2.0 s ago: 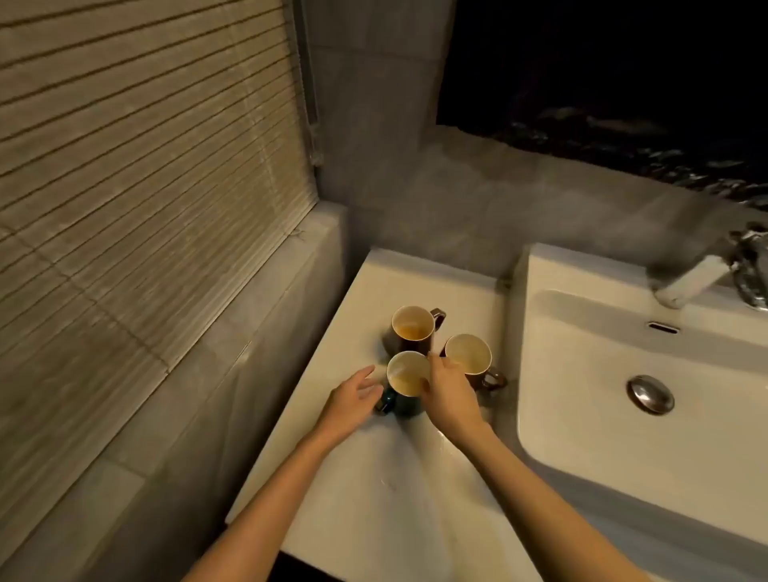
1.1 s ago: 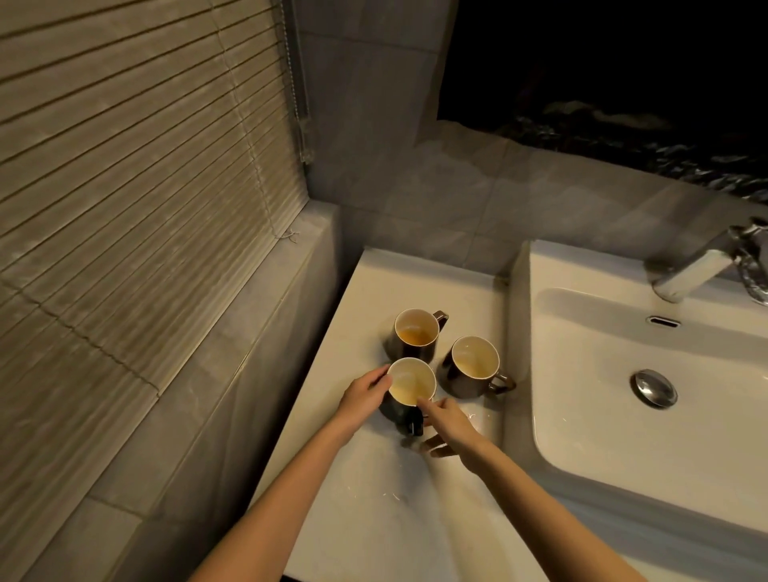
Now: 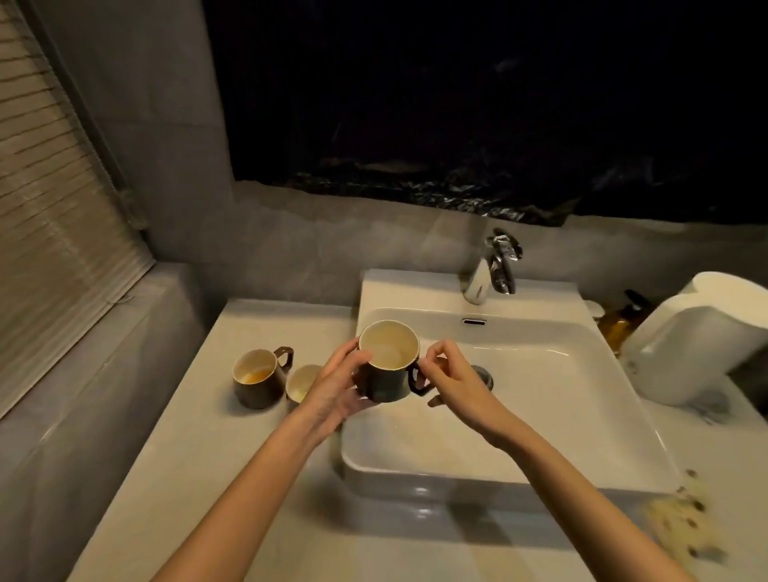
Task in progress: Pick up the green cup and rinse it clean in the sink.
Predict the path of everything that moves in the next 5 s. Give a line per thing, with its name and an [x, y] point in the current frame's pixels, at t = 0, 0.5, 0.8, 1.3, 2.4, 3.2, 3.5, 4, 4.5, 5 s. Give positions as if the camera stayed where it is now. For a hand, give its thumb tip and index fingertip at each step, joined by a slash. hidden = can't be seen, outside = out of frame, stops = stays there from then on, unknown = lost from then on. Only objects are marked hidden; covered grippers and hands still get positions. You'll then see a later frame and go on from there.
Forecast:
green mug: [388, 360] [477, 342] [490, 332] [497, 320] [484, 324] [476, 327] [475, 317] [473, 327] [476, 316] [479, 321]
left hand: [377, 354]/[372, 338] [474, 334]/[462, 326] [488, 322]/[475, 315] [496, 312]/[486, 301] [486, 314]/[480, 295] [482, 311]/[478, 297] [490, 308]/[467, 289] [482, 308]/[474, 295] [476, 315]/[469, 295] [486, 311]/[486, 299]
right hand: [417, 355]/[422, 364] [545, 266]/[537, 242] [510, 271]/[503, 241] [526, 281]/[507, 244] [517, 348]/[485, 334] [508, 363]/[477, 342] [493, 334]/[470, 321] [505, 351]/[488, 342] [495, 351]/[475, 342] [516, 355]/[493, 339]

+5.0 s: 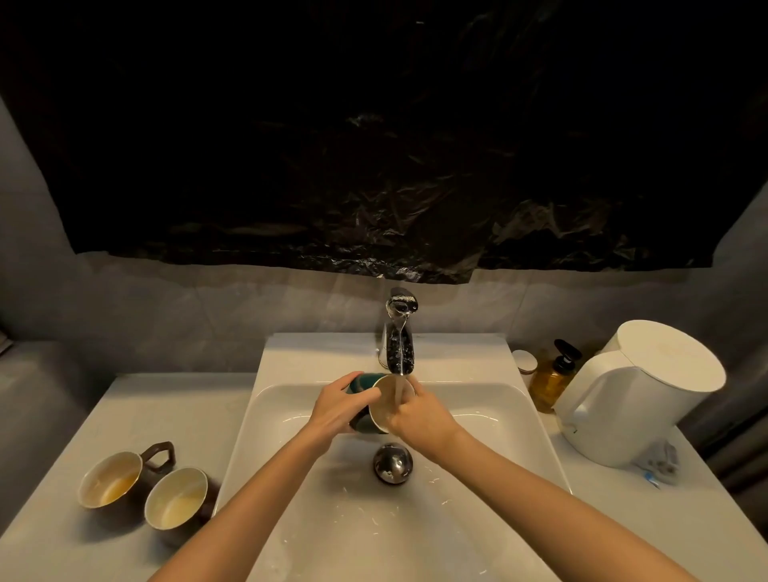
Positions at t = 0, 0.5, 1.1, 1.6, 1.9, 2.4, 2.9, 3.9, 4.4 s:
green mug: [378, 402] [380, 404] [377, 410] [378, 418] [378, 419] [372, 425] [374, 427] [374, 437] [382, 422]
left hand: [380, 393]/[378, 380] [379, 393]/[379, 379] [378, 394]/[354, 370] [388, 395]/[381, 383] [381, 398]/[377, 385] [377, 400]/[379, 401] [380, 392]/[383, 396] [371, 409]/[364, 388] [385, 409]/[382, 389]
right hand: [426, 437]/[402, 417] [408, 425]/[380, 410] [387, 446]/[373, 433] [401, 443]/[386, 423] [401, 442]/[373, 428] [408, 456]/[390, 453] [391, 452]/[364, 426] [370, 439]/[369, 424] [389, 452]/[373, 439]

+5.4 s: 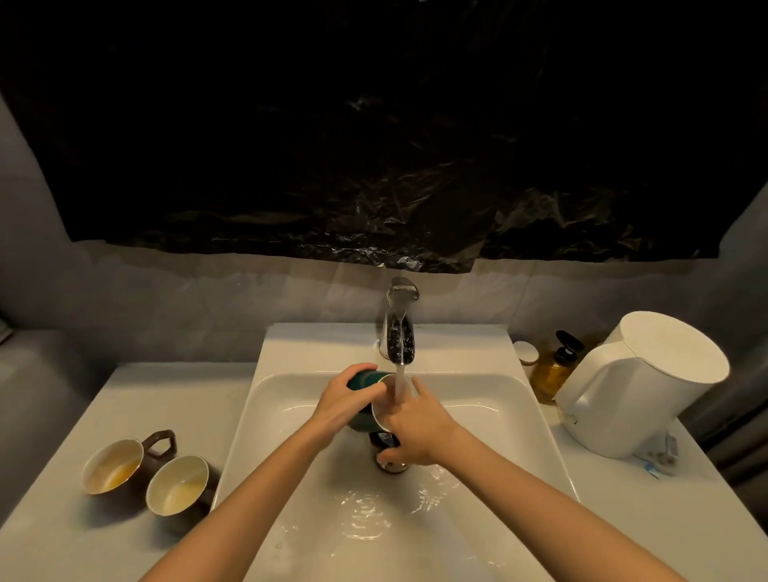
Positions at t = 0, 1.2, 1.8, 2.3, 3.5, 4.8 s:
left hand: [385, 384]/[381, 365] [360, 389]/[365, 383] [367, 375]/[369, 378] [349, 375]/[363, 376] [372, 412]/[364, 364] [365, 397]/[358, 362]
right hand: [380, 447]/[380, 403] [373, 402]/[383, 378] [399, 365]/[388, 372] [369, 379]/[376, 373] [380, 375]/[379, 373] [377, 367]/[381, 370]

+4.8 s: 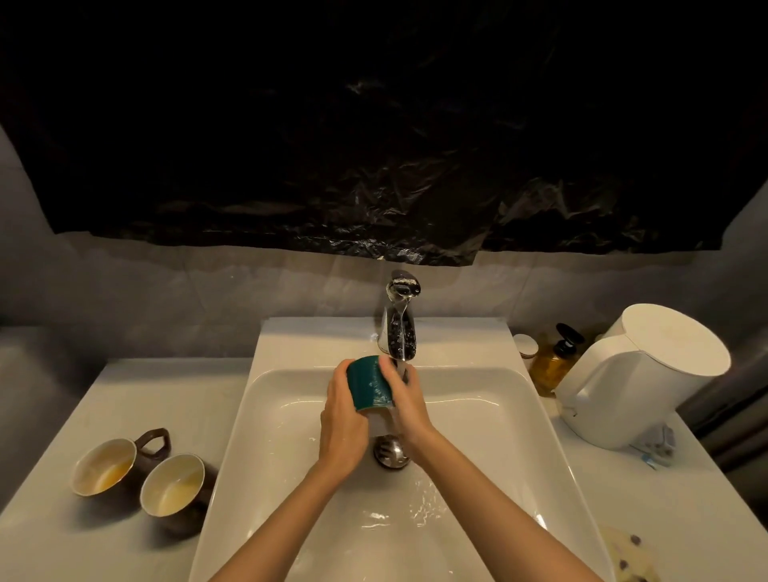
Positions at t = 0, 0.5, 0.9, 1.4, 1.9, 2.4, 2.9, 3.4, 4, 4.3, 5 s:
green mug: [373, 385] [384, 392] [369, 381] [362, 386] [376, 405] [367, 402] [368, 388] [372, 390] [374, 403] [363, 391] [354, 386]
left hand: [366, 393]/[358, 357] [368, 409]/[365, 361] [348, 399]/[346, 357] [343, 378]/[344, 356] [377, 437]/[384, 361] [365, 429]/[366, 362] [343, 389]/[365, 395] [361, 380]/[366, 375] [365, 386]/[376, 381] [346, 380]/[356, 372] [337, 379]/[343, 368]
right hand: [377, 363]/[381, 365] [402, 358]/[384, 369] [390, 361]/[376, 366] [394, 388]/[379, 383] [392, 366]/[393, 373] [386, 362]/[384, 377] [405, 379]/[402, 390] [399, 404]/[394, 368] [394, 373]/[377, 364] [390, 371]/[374, 373] [390, 391]/[382, 382]

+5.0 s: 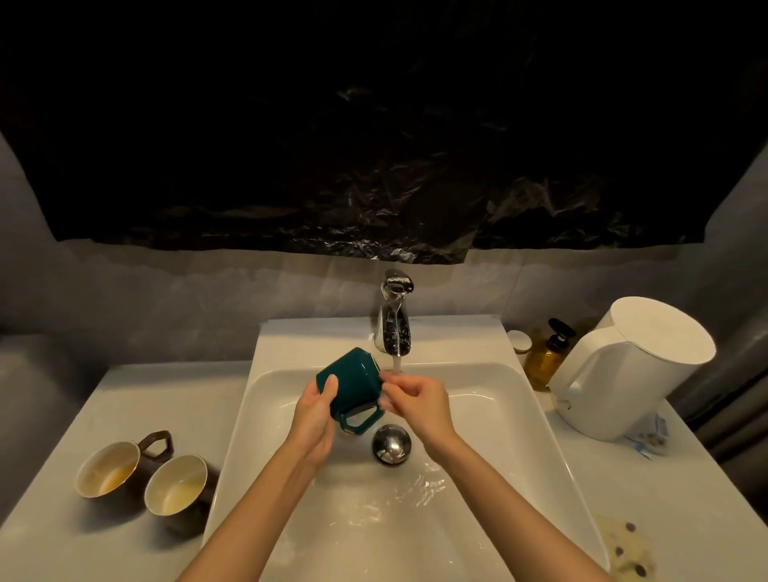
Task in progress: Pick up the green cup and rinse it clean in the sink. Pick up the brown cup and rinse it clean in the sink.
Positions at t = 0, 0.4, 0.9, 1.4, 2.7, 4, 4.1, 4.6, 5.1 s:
green mug: [352, 383] [360, 377] [351, 383] [363, 414] [56, 581] outside outside outside outside
brown mug: [115, 476] [115, 476] [115, 476] [115, 476] [115, 476] [115, 476] [115, 476] [122, 474] [98, 472]
left hand: [335, 377]/[340, 366] [347, 372]/[348, 360] [332, 383]/[337, 370] [318, 427]/[312, 419] [43, 548]/[75, 502] outside outside [111, 504]/[92, 450] [84, 499]/[90, 442]
right hand: [387, 386]/[379, 378] [419, 311]/[406, 270] [399, 390]/[396, 404] [389, 409]/[385, 421] [109, 515]/[136, 522] outside outside [164, 439]/[151, 429] [145, 443]/[145, 439]

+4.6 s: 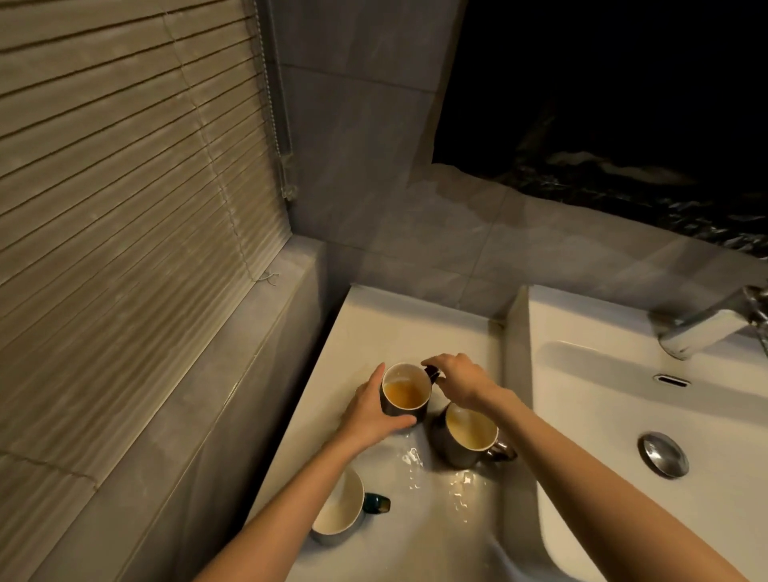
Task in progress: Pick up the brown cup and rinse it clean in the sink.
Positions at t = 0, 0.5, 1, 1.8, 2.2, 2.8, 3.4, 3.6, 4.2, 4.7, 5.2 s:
brown mug: [406, 392] [393, 385] [447, 372] outside outside outside [718, 433] [722, 413] [738, 405] [724, 409] [703, 421]
chrome faucet lever: [760, 299] [760, 299] [760, 299] [760, 299] [760, 299] [760, 299] [760, 299] outside [766, 293] outside outside
left hand: [416, 419]/[381, 362] [408, 410]/[392, 357] [441, 380]/[427, 342] [743, 446]/[690, 423] [736, 451]/[706, 425] [767, 458]/[702, 408] [710, 427]/[686, 398] [712, 408]/[696, 385] [725, 400]/[712, 378] [717, 392]/[697, 370] [710, 395]/[690, 374]
right hand: [441, 373]/[422, 358] [426, 371]/[421, 366] [485, 378]/[482, 377] outside outside outside outside outside outside outside [743, 500]/[746, 483]

